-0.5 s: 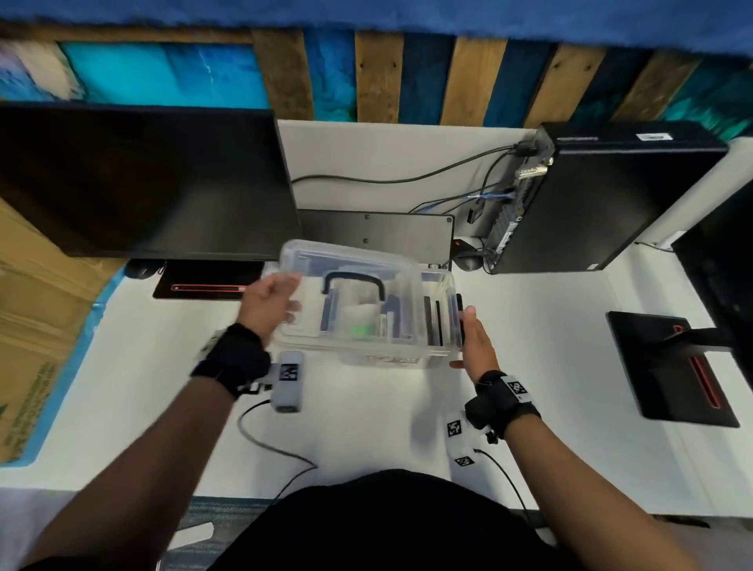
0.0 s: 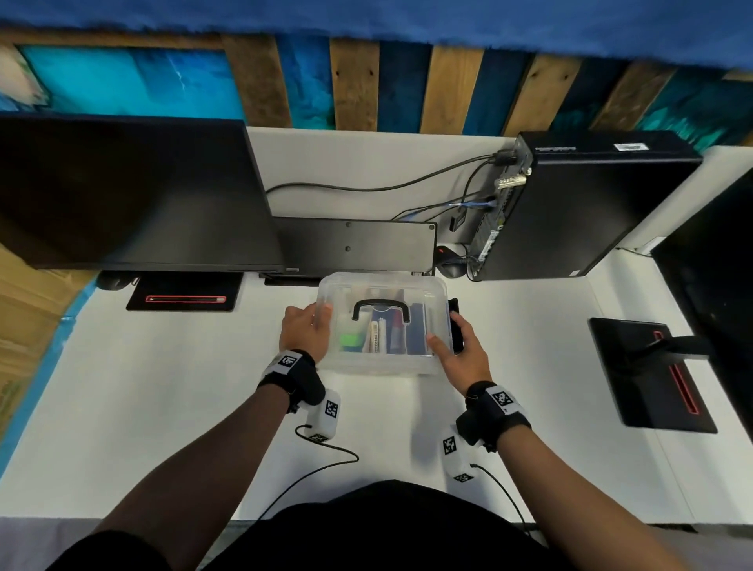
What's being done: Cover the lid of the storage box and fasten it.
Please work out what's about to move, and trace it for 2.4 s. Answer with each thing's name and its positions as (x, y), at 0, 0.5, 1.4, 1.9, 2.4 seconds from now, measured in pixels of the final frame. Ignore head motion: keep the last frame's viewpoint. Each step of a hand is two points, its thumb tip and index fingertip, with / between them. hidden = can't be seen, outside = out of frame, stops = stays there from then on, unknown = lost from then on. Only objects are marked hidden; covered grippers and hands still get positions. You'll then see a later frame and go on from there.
left hand: (326, 303)/(324, 314) (341, 288)/(324, 305) (343, 295)/(330, 311) (336, 300)/(324, 292) (335, 309)/(321, 293)
right hand: (428, 334)/(448, 314) (442, 319)/(473, 304) (449, 318)/(452, 311) (445, 316)/(446, 315) (443, 317)/(445, 319)

